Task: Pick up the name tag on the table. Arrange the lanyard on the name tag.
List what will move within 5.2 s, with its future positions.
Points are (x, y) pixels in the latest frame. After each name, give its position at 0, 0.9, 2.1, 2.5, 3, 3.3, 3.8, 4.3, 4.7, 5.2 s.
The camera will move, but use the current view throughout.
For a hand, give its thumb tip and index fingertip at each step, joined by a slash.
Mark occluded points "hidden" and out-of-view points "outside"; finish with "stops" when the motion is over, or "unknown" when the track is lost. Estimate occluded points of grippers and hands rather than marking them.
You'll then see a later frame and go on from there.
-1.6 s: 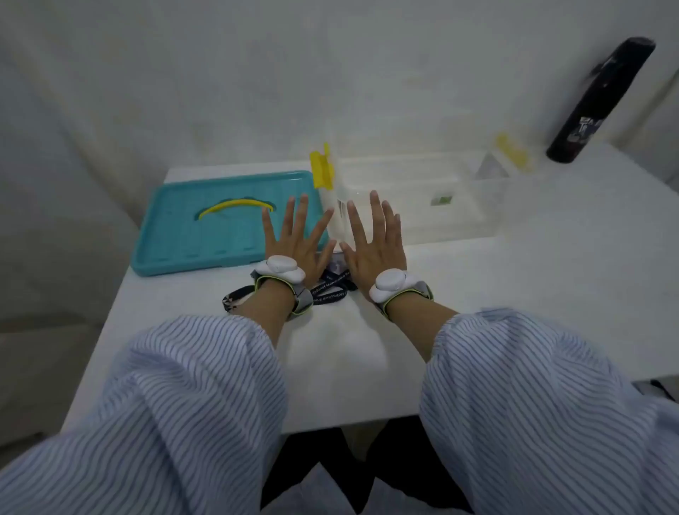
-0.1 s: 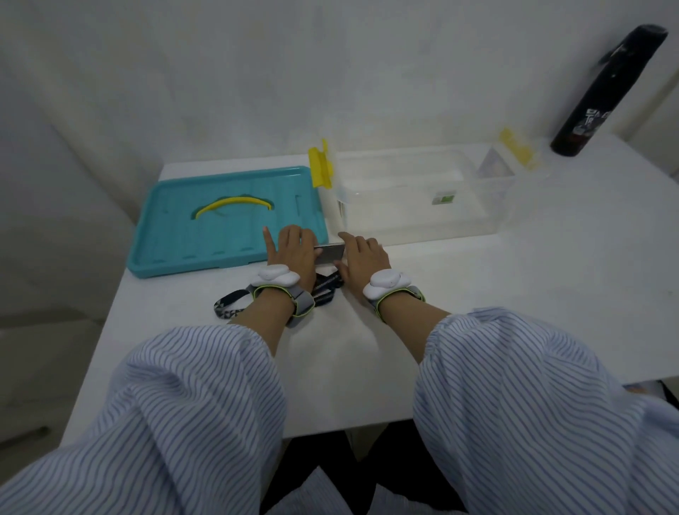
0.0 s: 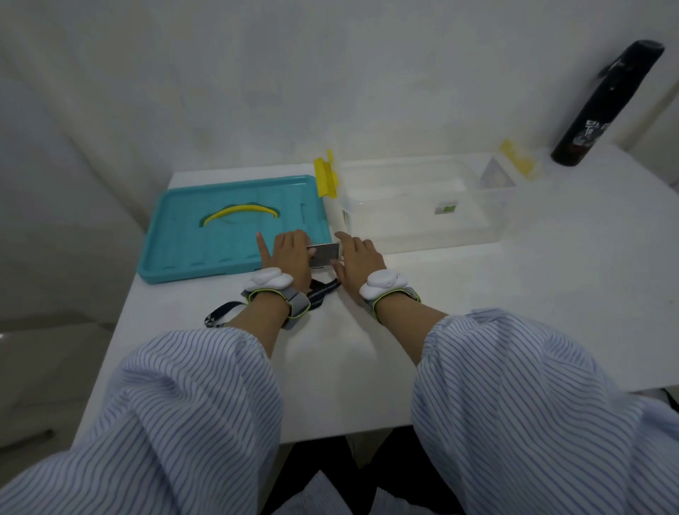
name tag with black lanyard: (324, 255) (275, 37) outside outside outside outside outside outside outside outside
left hand: (306, 244)/(304, 244) (248, 44)/(246, 51) outside outside outside outside outside outside outside outside
right hand: (332, 257)/(337, 230) (271, 115)/(311, 4) outside outside outside outside outside outside outside outside

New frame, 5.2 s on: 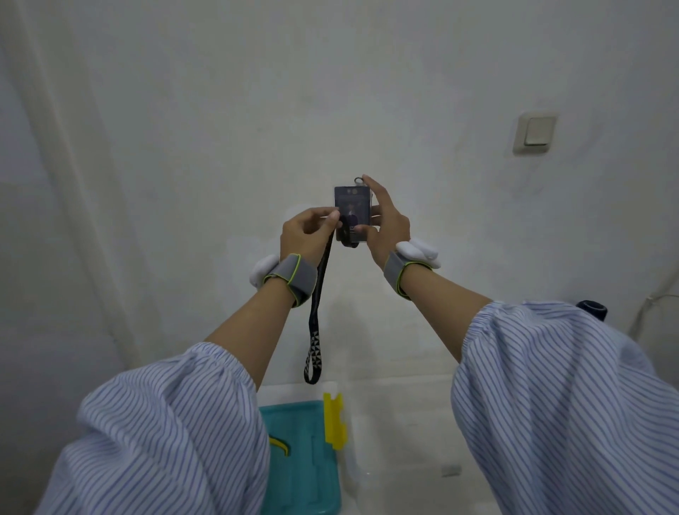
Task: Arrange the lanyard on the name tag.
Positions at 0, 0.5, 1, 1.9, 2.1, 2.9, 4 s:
name tag with black lanyard: (352, 213) (349, 220) (350, 225) (356, 226) (358, 225) (379, 212) (363, 235)
left hand: (336, 214)/(340, 212) (346, 221)/(341, 201) (348, 225)/(339, 190) (353, 229)/(347, 190) (358, 232)/(349, 197) (360, 272)/(358, 261) (342, 216)/(341, 223)
right hand: (370, 227)/(365, 177) (367, 233)/(359, 186) (372, 232)/(360, 189) (351, 213)/(362, 192) (355, 213)/(366, 193) (377, 197)/(391, 181) (361, 221)/(374, 203)

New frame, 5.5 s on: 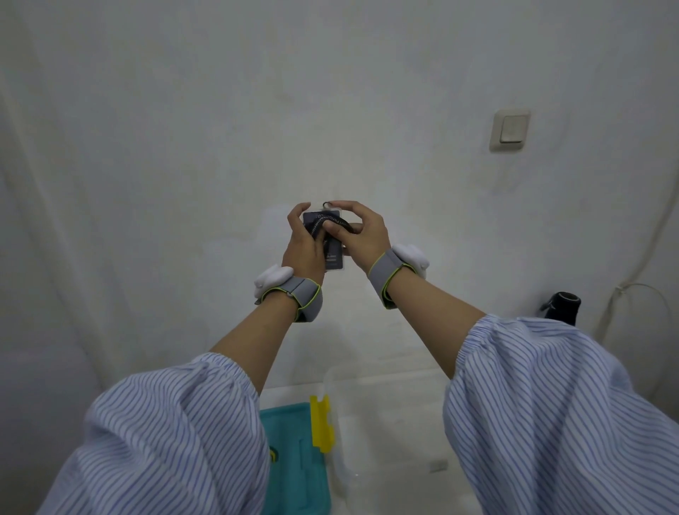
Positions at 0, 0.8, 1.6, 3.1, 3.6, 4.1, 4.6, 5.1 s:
name tag with black lanyard: (326, 238) (340, 231) (356, 229) (419, 299) (412, 334) (408, 369) (406, 390) (406, 397)
left hand: (320, 223)/(307, 205) (343, 223)/(320, 193) (355, 226)/(338, 199) (425, 299)/(403, 271) (418, 336)/(395, 310) (414, 374)/(391, 348) (413, 393)/(389, 366) (413, 400)/(389, 374)
right hand: (323, 226)/(326, 206) (346, 220)/(341, 199) (355, 231)/(360, 194) (434, 312)/(427, 268) (428, 348)/(420, 306) (424, 386)/(415, 344) (422, 404)/(412, 361) (421, 408)/(413, 369)

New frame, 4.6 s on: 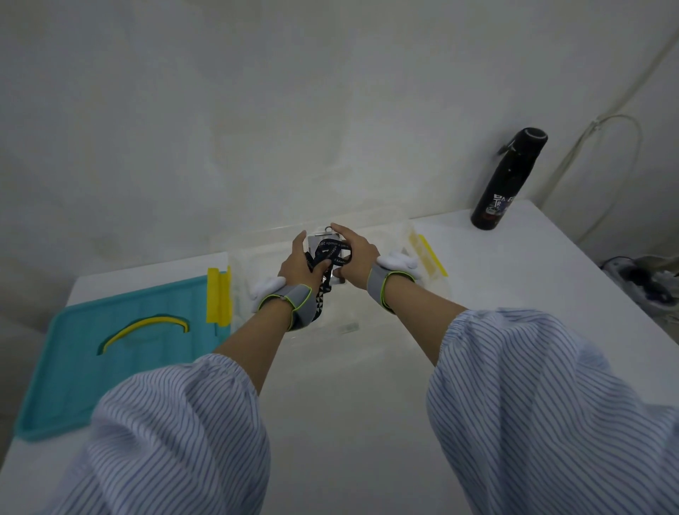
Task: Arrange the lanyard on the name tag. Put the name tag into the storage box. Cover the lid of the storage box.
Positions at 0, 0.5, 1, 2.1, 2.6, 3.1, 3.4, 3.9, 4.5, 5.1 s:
name tag with black lanyard: (327, 255) (328, 262) (325, 303) stops
left hand: (328, 259)/(303, 230) (329, 266)/(304, 239) (318, 278)/(287, 254) (262, 240)/(236, 206) (178, 237)/(147, 199) (100, 268)/(68, 232) (88, 291)/(64, 260) (115, 329)/(101, 304) (141, 338)/(136, 326) (142, 340)/(131, 324)
right hand: (338, 270)/(331, 223) (338, 274)/(333, 231) (340, 268)/(336, 231) (278, 236)/(280, 197) (198, 235)/(198, 189) (125, 262)/(123, 218) (113, 286)/(114, 247) (142, 323)/(145, 294) (160, 334)/(169, 322) (153, 336)/(174, 313)

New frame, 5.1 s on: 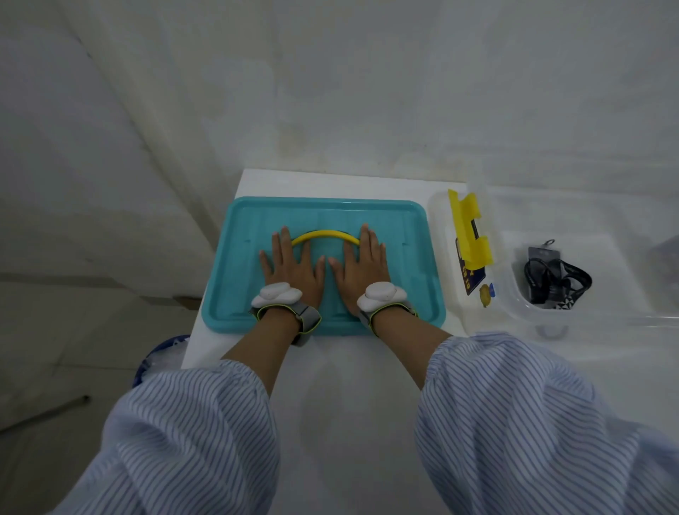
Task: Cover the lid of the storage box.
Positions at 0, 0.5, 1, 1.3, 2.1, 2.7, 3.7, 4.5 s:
teal lid with yellow handle: (325, 264) (324, 263) (309, 233) (298, 213) (305, 132) (480, 89) outside (674, 234)
left hand: (319, 256)/(304, 234) (317, 256)/(303, 223) (296, 234)/(288, 197) (281, 215)/(273, 176) (274, 134)/(266, 82) (427, 90)/(429, 26) outside (624, 229)/(617, 189)
right hand: (333, 255)/(349, 236) (333, 259)/(347, 227) (322, 240)/(338, 204) (315, 219)/(329, 180) (325, 137)/(343, 83) (483, 94)/(516, 32) outside (675, 226)/outside

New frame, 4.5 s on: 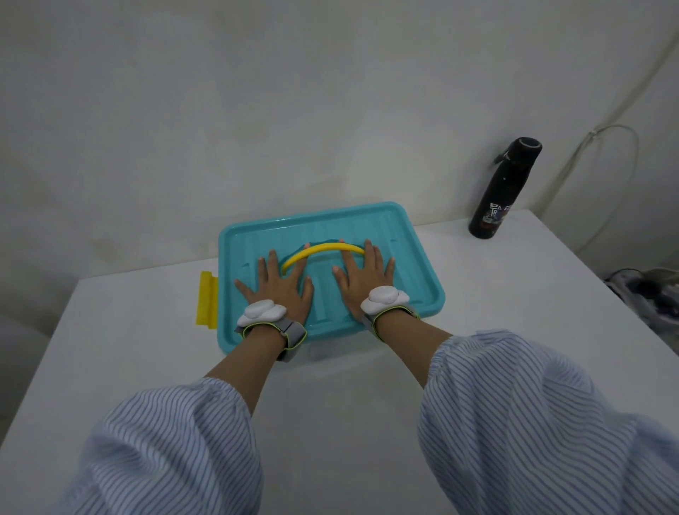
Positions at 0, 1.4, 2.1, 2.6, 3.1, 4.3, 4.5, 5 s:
yellow storage box latch: (423, 260) (423, 260) (423, 260) (423, 260) (428, 256) (421, 249) (421, 249) (411, 252)
left hand: (307, 275)/(303, 249) (317, 283)/(307, 259) (333, 275)/(325, 248) (375, 269)/(368, 242) (376, 270)/(366, 242) (371, 267)/(369, 245) stops
right hand: (337, 266)/(343, 238) (337, 267)/(336, 243) (347, 263)/(351, 239) (397, 259)/(407, 237) (394, 258)/(409, 235) (384, 254)/(393, 229) (383, 254)/(395, 229) (382, 255)/(409, 232)

